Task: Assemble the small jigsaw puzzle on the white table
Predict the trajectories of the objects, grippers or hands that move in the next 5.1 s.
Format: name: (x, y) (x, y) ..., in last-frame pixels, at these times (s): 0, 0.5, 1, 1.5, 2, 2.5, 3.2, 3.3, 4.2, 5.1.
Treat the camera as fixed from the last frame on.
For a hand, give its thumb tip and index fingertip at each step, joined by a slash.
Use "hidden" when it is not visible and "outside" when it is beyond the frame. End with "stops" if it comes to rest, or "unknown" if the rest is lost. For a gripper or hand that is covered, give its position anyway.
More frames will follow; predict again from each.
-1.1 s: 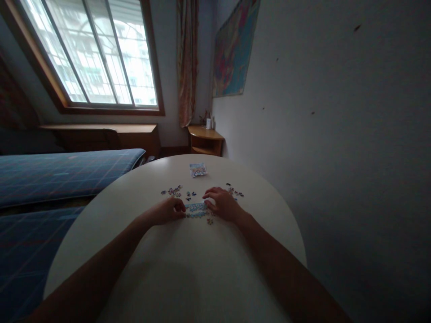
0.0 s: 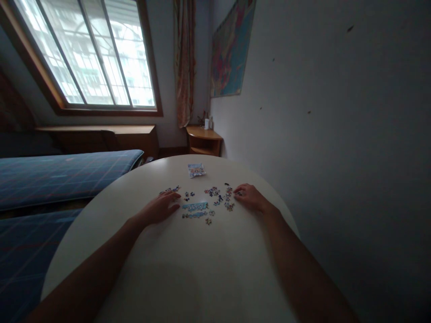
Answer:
left hand: (178, 205)/(180, 198) (177, 204)/(179, 198) (175, 200)/(176, 196) (168, 198)/(171, 195) (167, 197)/(169, 195) (165, 196)/(166, 194) stops
right hand: (235, 196)/(234, 193) (240, 194)/(236, 192) (242, 193)/(238, 190) (242, 192)/(239, 189) (237, 191)/(234, 190) (220, 192)/(222, 192) (243, 190)/(240, 188) (243, 190)/(240, 188) (237, 191)/(231, 188) (229, 190)/(228, 189)

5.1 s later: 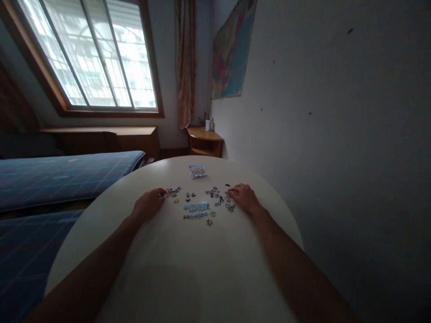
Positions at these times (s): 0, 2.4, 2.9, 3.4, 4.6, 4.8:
left hand: (163, 197)/(166, 194) (168, 197)/(172, 192) (160, 196)/(166, 195) (164, 196)/(171, 195) (160, 198)/(166, 184) (159, 196)/(162, 183)

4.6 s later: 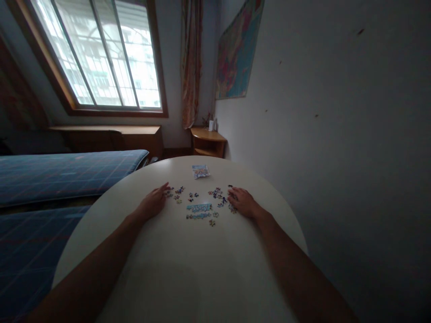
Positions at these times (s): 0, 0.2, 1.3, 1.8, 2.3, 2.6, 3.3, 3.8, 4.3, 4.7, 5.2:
dark blue puzzle piece: hidden hidden hidden (156, 189) (176, 197) (188, 231) stops
small multicolored puzzle piece: hidden hidden hidden hidden hidden (228, 207) (219, 204) (198, 202) stops
left hand: (164, 197)/(169, 183) (162, 195)/(166, 182) (153, 190)/(153, 191) (153, 190)/(157, 189) (175, 198)/(175, 199) (189, 229)/(189, 232) (188, 210)/(189, 209) (197, 203)/(196, 205) (194, 203)/(194, 207) (196, 207)/(195, 207) (198, 211)/(198, 210)
right hand: (228, 197)/(228, 191) (228, 197)/(228, 191) (229, 197)/(228, 191) (233, 194)/(231, 189) (231, 203)/(234, 203) (229, 208)/(229, 205) (219, 208)/(218, 205) (198, 202)/(200, 200) (196, 206)/(198, 202) (200, 205)/(196, 202) (200, 204)/(199, 201)

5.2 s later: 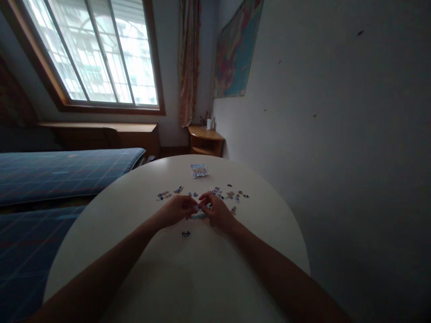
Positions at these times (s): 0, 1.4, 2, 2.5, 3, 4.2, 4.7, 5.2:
small multicolored puzzle piece: (198, 204) (195, 202) (190, 204) (188, 206) (187, 207) (187, 210) stops
left hand: (198, 210)/(198, 210) (194, 208)/(194, 209) (188, 205)/(190, 205) (187, 209)/(187, 208) (187, 208)/(186, 210) (186, 210)/(186, 212) (186, 211)/(185, 213) (184, 210)/(183, 210)
right hand: (200, 204)/(199, 200) (199, 206)/(195, 201) (218, 198)/(215, 192) (226, 196)/(222, 192) (198, 222)/(193, 214) stops

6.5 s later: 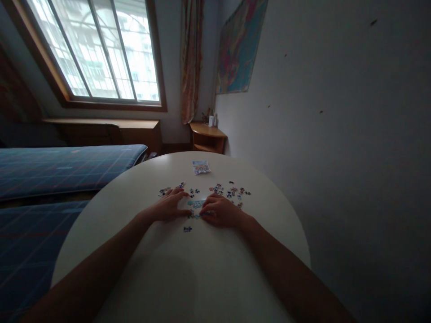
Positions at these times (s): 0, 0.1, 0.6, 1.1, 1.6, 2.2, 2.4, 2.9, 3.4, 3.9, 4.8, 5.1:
left hand: (190, 214)/(189, 196) (190, 214)/(188, 196) (190, 214)/(188, 196) (190, 213)/(188, 197) (189, 209)/(189, 196) (190, 210)/(190, 199) (189, 211)/(190, 201) (190, 210)/(191, 200) (191, 210)/(192, 200) (192, 209)/(195, 202) (194, 207)/(196, 207) (193, 206)/(196, 207)
right hand: (203, 218)/(201, 217) (203, 218)/(201, 217) (203, 217)/(202, 216) (201, 213)/(200, 211) (200, 212)/(200, 211) (201, 213)/(200, 211) (200, 214)/(200, 211) (200, 213)/(200, 210) (199, 211)/(199, 208) stops

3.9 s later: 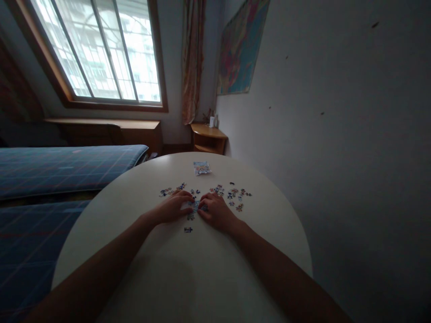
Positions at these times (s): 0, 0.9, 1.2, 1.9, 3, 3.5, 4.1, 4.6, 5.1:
left hand: (193, 210)/(195, 203) (195, 208)/(197, 208) (193, 207)/(197, 208) (190, 213)/(192, 213) (192, 213)/(198, 212) (192, 214)/(198, 214) (192, 215)/(199, 214) (193, 215)/(198, 213) (195, 217)/(202, 212)
right hand: (199, 212)/(199, 209) (199, 210)/(198, 208) (200, 209)/(198, 207) (201, 210)/(199, 209) (208, 212)/(208, 209) (208, 211)/(208, 208) (204, 211)/(201, 209) (211, 210)/(207, 204) (213, 209)/(208, 208)

